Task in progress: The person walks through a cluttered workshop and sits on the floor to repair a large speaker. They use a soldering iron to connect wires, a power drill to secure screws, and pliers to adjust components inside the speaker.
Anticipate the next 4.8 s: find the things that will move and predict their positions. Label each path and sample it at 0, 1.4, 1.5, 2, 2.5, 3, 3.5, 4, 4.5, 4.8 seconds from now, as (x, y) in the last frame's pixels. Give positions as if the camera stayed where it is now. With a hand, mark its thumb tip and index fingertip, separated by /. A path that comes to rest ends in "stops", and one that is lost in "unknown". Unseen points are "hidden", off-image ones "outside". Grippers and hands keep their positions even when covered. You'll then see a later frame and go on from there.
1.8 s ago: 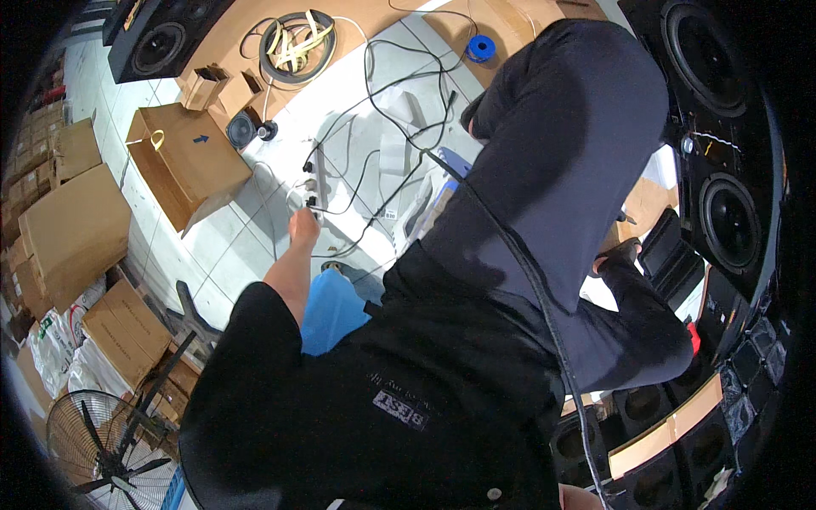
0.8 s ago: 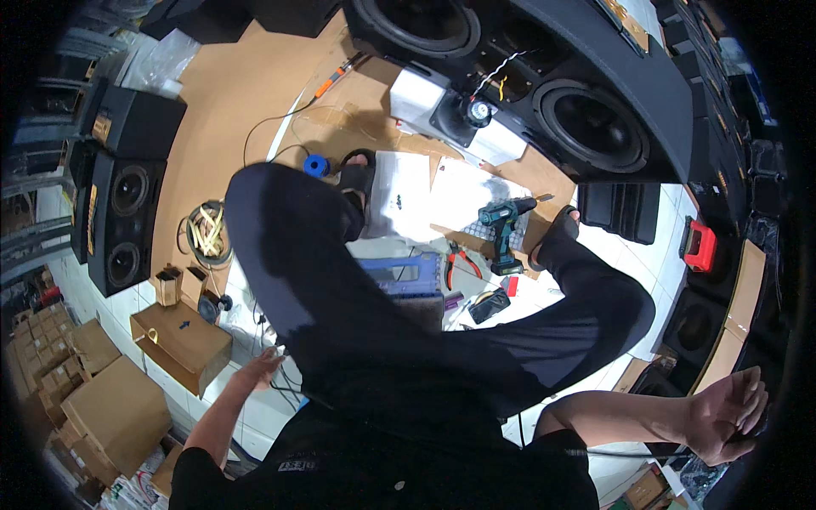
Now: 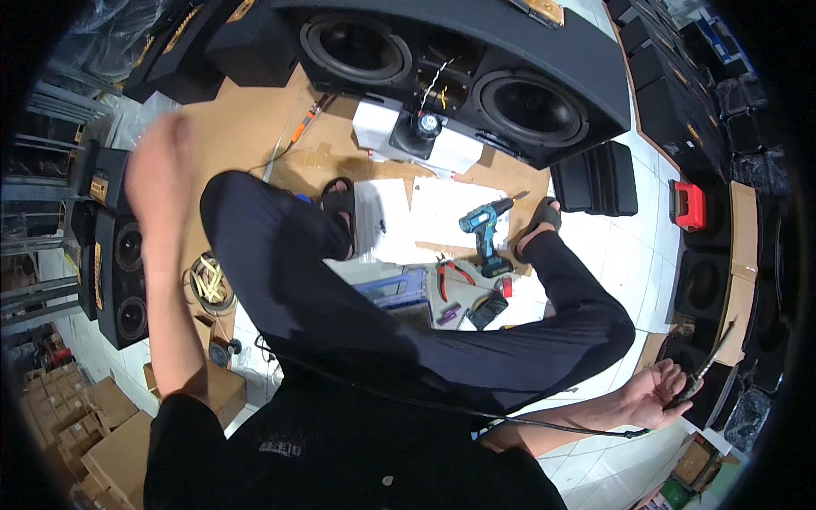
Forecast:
soldering iron with black and green handle: (701, 374) (514, 175) (508, 184) (536, 175) (576, 181) (550, 163) (501, 151) (512, 167) (516, 175) (498, 170)
black horn tweeter: (420, 130) (420, 130) (420, 130) (392, 139) (367, 111) (386, 83) (402, 105) (411, 98) stops
white speaker wire: (435, 80) (435, 80) (435, 80) (435, 80) (435, 80) (435, 80) (435, 80) (435, 80) (400, 61) (402, 59)
left hand: (208, 149)/(204, 145) (365, 131)/(359, 129) (375, 128)/(365, 132) (371, 145)/(372, 142) (346, 118)/(344, 107) (372, 124)/(364, 117) (388, 126)/(374, 111) (401, 118)/(382, 99) (395, 74)/(398, 66) (401, 70)/(402, 65)
right hand: (691, 403)/(696, 378) (544, 218)/(545, 178) (534, 220)/(535, 185) (565, 217)/(563, 180) (604, 226)/(594, 187) (584, 207)/(572, 175) (517, 191)/(526, 160) (528, 204)/(537, 179) (530, 213)/(539, 185) (507, 200)/(523, 177)

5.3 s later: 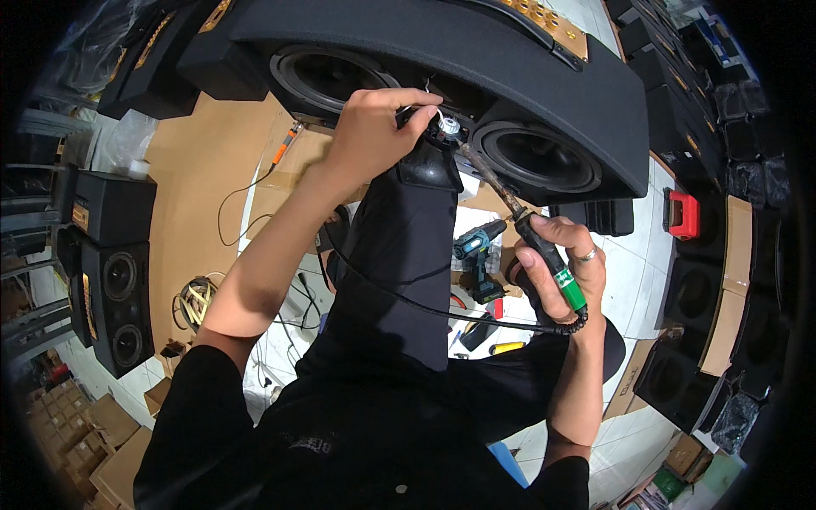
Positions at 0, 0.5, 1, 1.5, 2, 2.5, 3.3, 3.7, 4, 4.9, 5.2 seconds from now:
soldering iron with black and green handle: (522, 219) (532, 221) (537, 226) (543, 233) (547, 233) (545, 237) (528, 232) (520, 230) (522, 216) (529, 169) (527, 169)
white speaker wire: (432, 102) (428, 105) (417, 103) (417, 103) (417, 103) (423, 102) (423, 97) (417, 99) stops
left hand: (431, 117)/(431, 101) (432, 122)/(427, 103) (415, 147)/(398, 134) (387, 127)/(398, 109) (423, 144)/(418, 131) (429, 129)/(429, 123) (435, 120)/(429, 110) (409, 118)/(406, 107) (389, 157)/(385, 147) (408, 126)/(413, 115) (391, 122)/(393, 112)
right hand: (520, 255)/(538, 231) (535, 260)/(552, 238) (535, 263)/(555, 241) (539, 271)/(561, 247) (543, 275)/(567, 252) (541, 279)/(564, 256) (528, 273)/(549, 247) (522, 269)/(539, 245) (524, 254)/(539, 230) (548, 198)/(538, 182) (551, 199)/(541, 180)

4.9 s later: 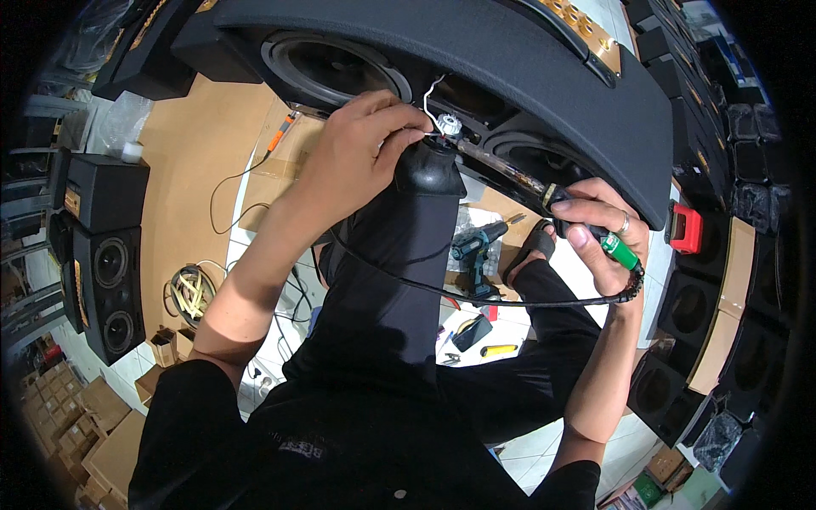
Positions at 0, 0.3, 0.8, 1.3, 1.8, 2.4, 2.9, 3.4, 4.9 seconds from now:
soldering iron with black and green handle: (548, 196) (546, 196) (559, 226) (558, 208) (553, 202) (549, 197) (549, 203) (550, 202) (533, 181)
left hand: (416, 132)/(423, 119) (397, 127)/(399, 115) (106, 198)/(107, 178) (419, 155)/(422, 139) (411, 129)/(421, 119) (398, 144)/(408, 133) (383, 166)/(398, 159) (398, 154)/(406, 153) (379, 130)/(432, 112)
right hand: (566, 232)/(557, 211) (569, 233)/(561, 210) (587, 280)/(581, 244) (582, 247)/(588, 211) (578, 239)/(584, 204) (573, 233)/(578, 199) (573, 240)/(579, 205) (572, 240)/(579, 206) (556, 223)/(562, 185)

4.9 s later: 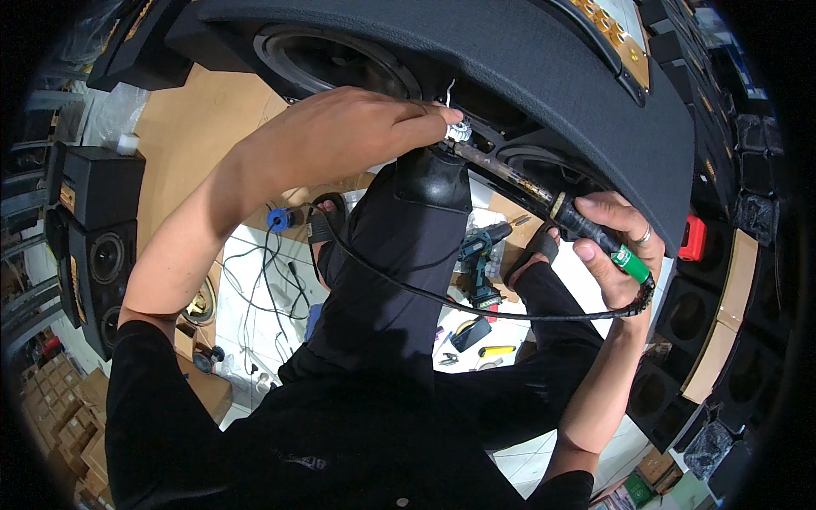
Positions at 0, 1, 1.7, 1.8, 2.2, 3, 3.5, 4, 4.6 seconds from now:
soldering iron with black and green handle: (552, 204) (549, 208) (551, 205) (551, 205) (550, 207) (550, 256) (638, 375) (686, 410) (669, 399)
white speaker wire: (449, 96) (448, 94) (446, 93) (445, 92) (443, 92) (446, 88) (460, 116) (594, 223) (594, 223)
left hand: (384, 135)/(444, 119) (385, 129)/(444, 114) (390, 131)/(446, 116) (389, 131)/(447, 118) (390, 129)/(447, 117) (423, 121)/(453, 106) (412, 112)/(444, 97) (295, 145)/(299, 150) (467, 159)/(409, 117)
right hand: (572, 251)/(582, 210) (567, 251)/(582, 214) (571, 245)/(584, 207) (571, 245)/(583, 207) (572, 246)/(583, 207) (574, 307)/(584, 268) (624, 445)/(662, 401) (647, 463)/(678, 434) (639, 443)/(670, 407)

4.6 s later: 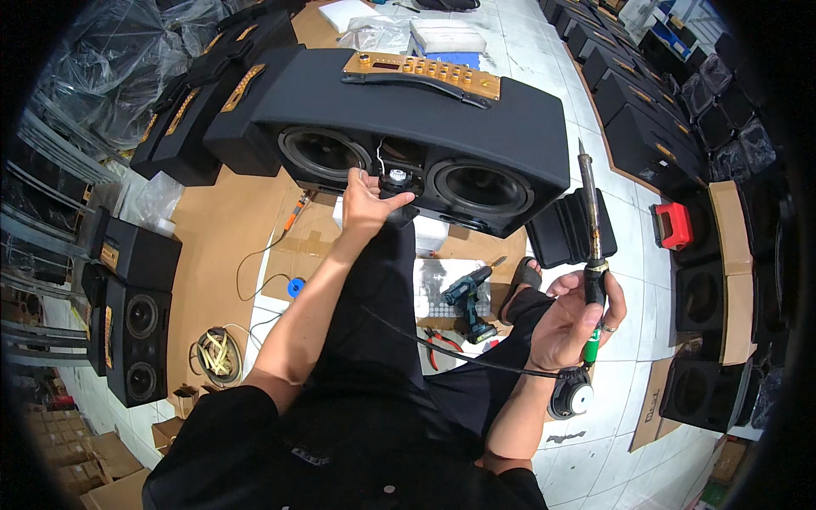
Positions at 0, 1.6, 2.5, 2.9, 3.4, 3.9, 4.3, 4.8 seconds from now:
soldering iron with black and green handle: (595, 259) (539, 242) stops
left hand: (410, 195)/(371, 178) (385, 187)/(371, 189) (395, 161)/(396, 153) (397, 162)/(395, 153) (398, 163)/(397, 155) (399, 165)/(394, 160) (402, 180)/(402, 165) (404, 187)/(404, 168)
right hand: (597, 312)/(611, 272) (545, 294)/(560, 255) stops

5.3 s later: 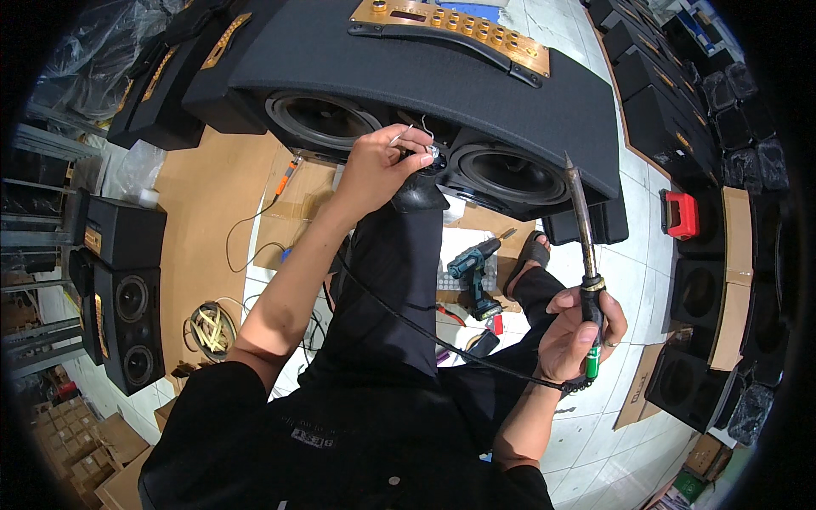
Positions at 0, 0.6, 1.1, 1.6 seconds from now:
left hand: (429, 160)/(429, 144) (403, 148)/(409, 138) (423, 162)/(417, 138) (429, 162)/(423, 137)

